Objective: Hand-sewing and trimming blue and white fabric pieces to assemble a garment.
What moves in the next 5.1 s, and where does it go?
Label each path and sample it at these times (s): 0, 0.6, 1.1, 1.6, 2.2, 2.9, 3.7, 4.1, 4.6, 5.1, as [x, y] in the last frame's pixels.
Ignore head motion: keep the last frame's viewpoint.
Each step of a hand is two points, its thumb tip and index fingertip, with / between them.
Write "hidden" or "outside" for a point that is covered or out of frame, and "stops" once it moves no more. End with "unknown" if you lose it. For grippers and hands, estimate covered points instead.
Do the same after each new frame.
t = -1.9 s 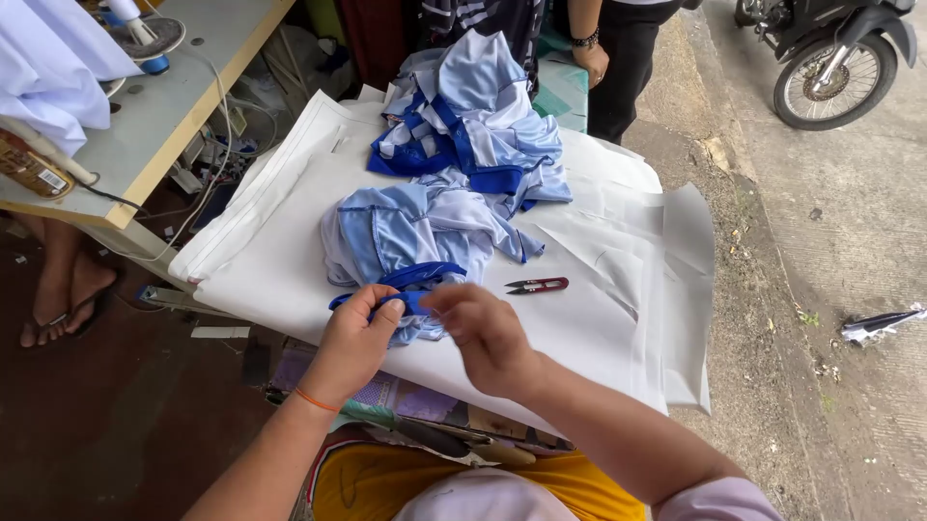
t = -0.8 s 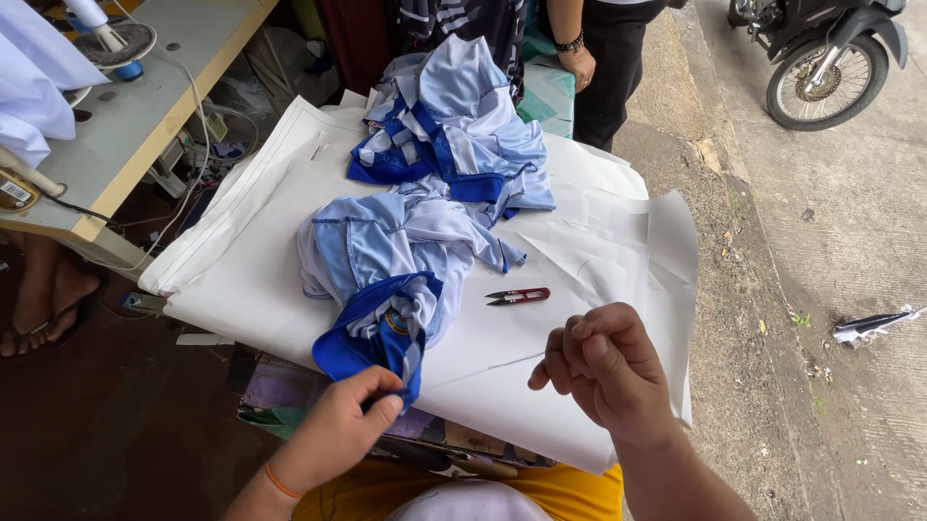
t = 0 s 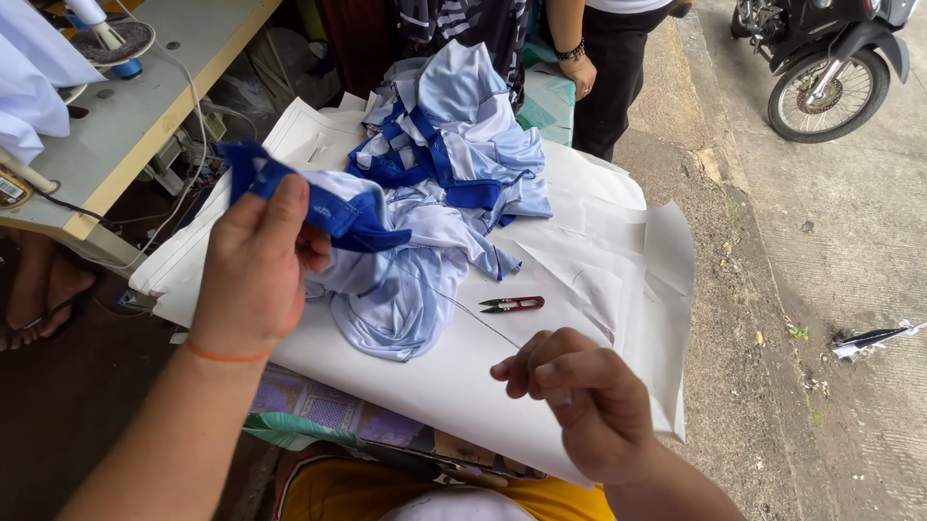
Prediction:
light blue and white shirt with blue collar: [391, 260] [360, 265] [356, 265] [366, 258] [367, 258] [360, 266] stops
sewing needle with thread: hidden hidden [434, 322] [445, 322] [454, 332] [450, 343] [441, 344] [448, 343] [447, 346] [444, 351]
left hand: [292, 181]/[307, 216] [408, 312]/[421, 317] [423, 333]/[430, 328] [434, 336]/[442, 334] [434, 337]/[445, 338] [433, 346]/[442, 340] [431, 350]/[444, 343] [420, 343]/[440, 347] stops
right hand: [561, 385]/[544, 383] [514, 347]/[500, 334] [460, 329]/[443, 322] [451, 324]/[449, 319] [477, 338]/[458, 337] [473, 344]/[455, 343] [451, 337]/[448, 327] [468, 342]/[454, 345] [465, 345]/[453, 349] [457, 352]/[446, 357]

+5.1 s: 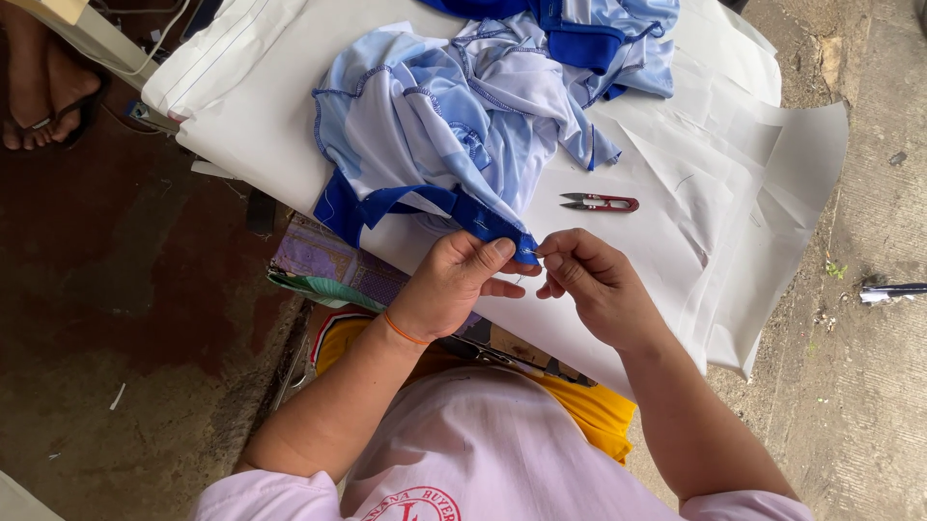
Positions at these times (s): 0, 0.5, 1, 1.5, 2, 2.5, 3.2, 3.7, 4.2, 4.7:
sewing needle with thread: [533, 252] [528, 255] [519, 252] [528, 257] [562, 249] [581, 221] [580, 245] [532, 231] hidden hidden
left hand: [509, 242]/[526, 252] [507, 245]/[523, 256] [515, 250]/[530, 263] [527, 246]/[530, 261] [532, 245]/[513, 266] [531, 240]/[509, 267] [527, 216]/[514, 237] [520, 219]/[501, 251] [501, 217]/[490, 246] [514, 224]/[490, 245]
right hand: [549, 255]/[534, 259] [547, 257]/[531, 260] [544, 260]/[530, 261] [540, 258]/[542, 265] [586, 246]/[582, 206] [596, 209]/[604, 175] [591, 249]/[593, 222] [539, 229]/[535, 220] [700, 257]/[699, 255] [796, 315]/[781, 318]

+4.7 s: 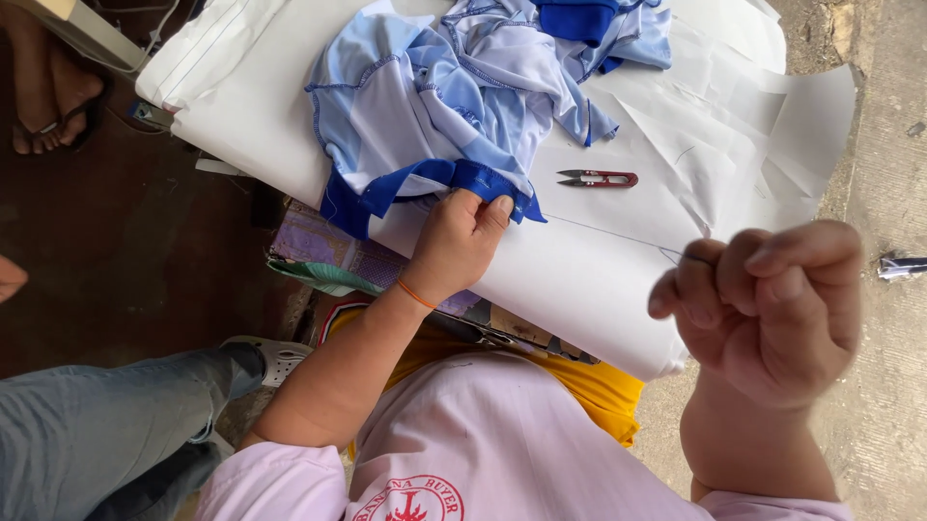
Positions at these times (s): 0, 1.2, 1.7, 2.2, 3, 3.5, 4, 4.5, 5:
sewing needle with thread: hidden [528, 239] [524, 229] [523, 232] [527, 223] [507, 222] [527, 301] [561, 441] hidden
left hand: [504, 202]/[482, 225] [521, 225]/[529, 226] [523, 229]/[527, 233] [519, 223]/[523, 235] [511, 242]/[494, 265] [500, 237]/[484, 257] [491, 219]/[486, 235] [499, 179]/[497, 207] [454, 153]/[448, 178]
right hand: [782, 273]/[766, 277] [556, 266]/[530, 240] [540, 247]/[524, 236] [538, 240]/[530, 245] [544, 218]/[533, 183] [516, 226]/[513, 215] [641, 214]/[628, 209] [615, 421]/[567, 413] [600, 222]/[578, 205]

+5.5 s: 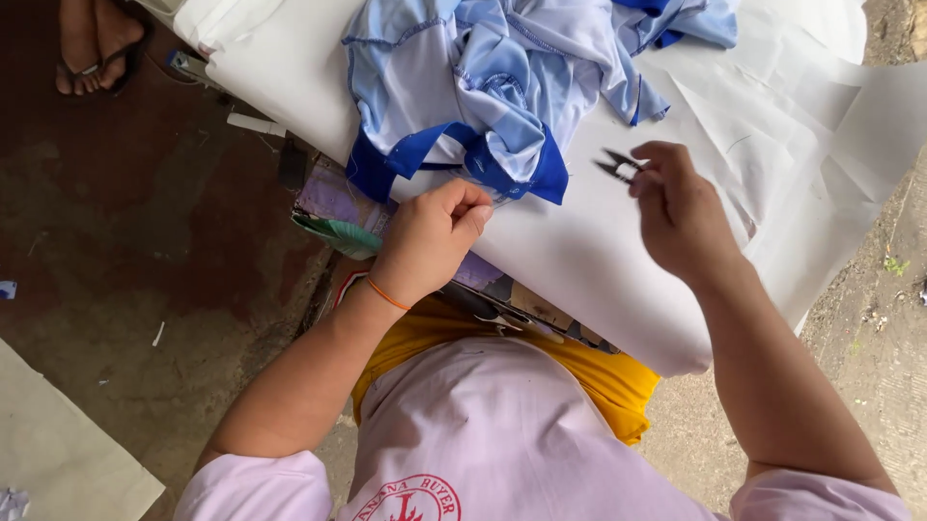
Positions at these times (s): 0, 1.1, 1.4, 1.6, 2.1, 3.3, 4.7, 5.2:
light blue and white shirt with blue collar: [485, 80] [484, 68] [484, 68] [484, 68] [484, 68] [507, 70] hidden hidden
red and black thread snips: [632, 171] [621, 159] [671, 169] stops
sewing needle with thread: hidden hidden hidden hidden [644, 222] [903, 246] [849, 271] [775, 196]
left hand: [485, 208]/[487, 203] [501, 125]/[496, 139] [478, 75]/[480, 96] [467, 87]/[468, 104] [600, 222]/[594, 221] [475, 88]/[487, 87] unknown
right hand: [645, 181]/[638, 155] [618, 182]/[614, 167] [575, 178]/[566, 171] [566, 183]/[568, 178] [664, 217]/[671, 225] [893, 282]/[890, 273] [841, 296]/[848, 292] [786, 220]/[786, 219]

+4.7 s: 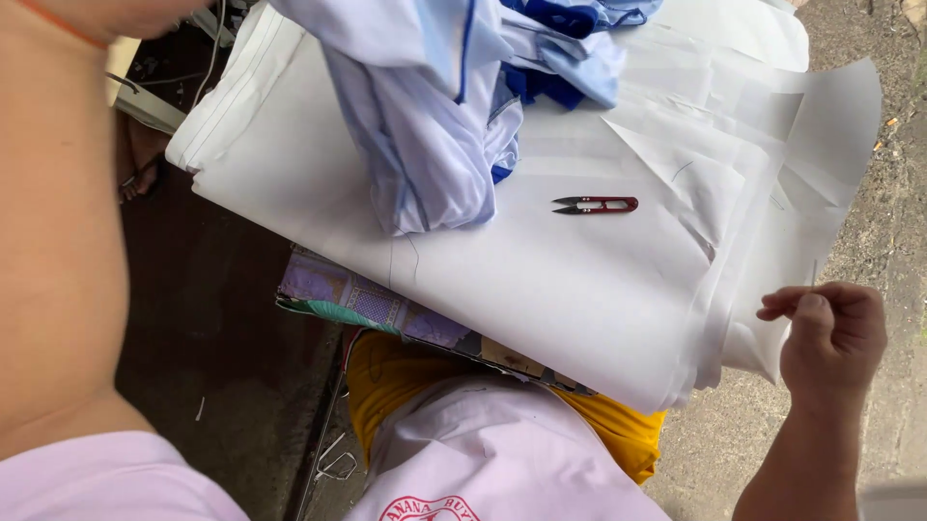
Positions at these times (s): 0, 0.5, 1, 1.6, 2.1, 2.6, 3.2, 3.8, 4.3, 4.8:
light blue and white shirt with blue collar: hidden hidden hidden [481, 204] [513, 203] [500, 233] [254, 64] [465, 179] stops
sewing needle with thread: [815, 275] [708, 214] [733, 140] [655, 167] [567, 223] [606, 202] [615, 172] [620, 176] [616, 186] [617, 186]
heap of blue and white garments: [579, 29] [579, 29] [579, 29] [579, 29] [579, 29] [579, 29] [579, 29] outside outside outside
right hand: [814, 301]/[818, 297] [724, 236]/[723, 236] [718, 170]/[715, 174] [655, 196]/[653, 197] [568, 248]/[557, 248] [599, 234]/[592, 236] [613, 205]/[609, 210] [631, 201]/[627, 200] [627, 208]/[619, 210] [629, 209]/[620, 210]

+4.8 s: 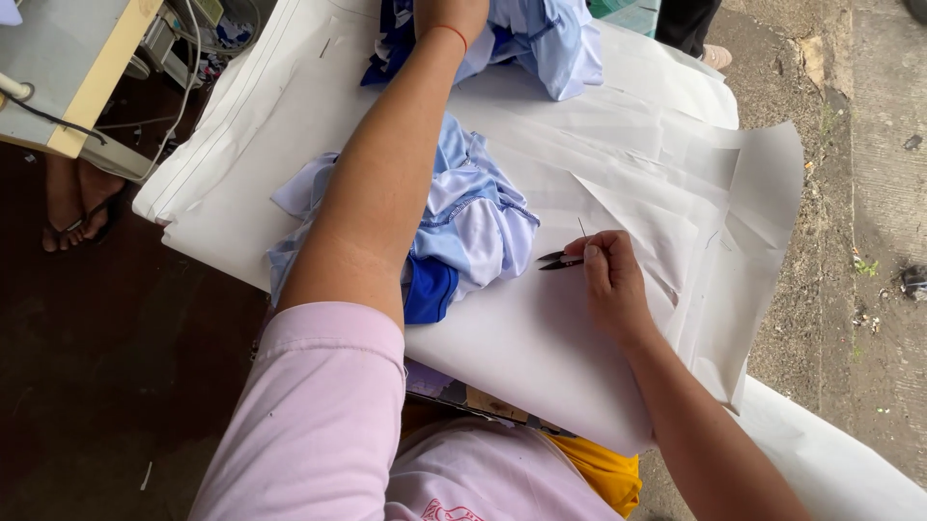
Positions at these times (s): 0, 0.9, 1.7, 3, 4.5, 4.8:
spool of blue thread: hidden hidden hidden [518, 286] [528, 275] [541, 220]
heap of blue and white garments: [500, 29] [485, 36] [480, 104] stops
left hand: outside/[505, 35] [469, 71]/[460, 65] [494, 148]/[483, 131] [420, 238]/[426, 237] [206, 402]/[206, 404] [85, 483]/[84, 491]
right hand: [594, 250]/[586, 251] [592, 253]/[581, 252] [593, 248]/[584, 252] [518, 299]/[521, 275] [548, 274]/[526, 262] [554, 226]/[540, 207]

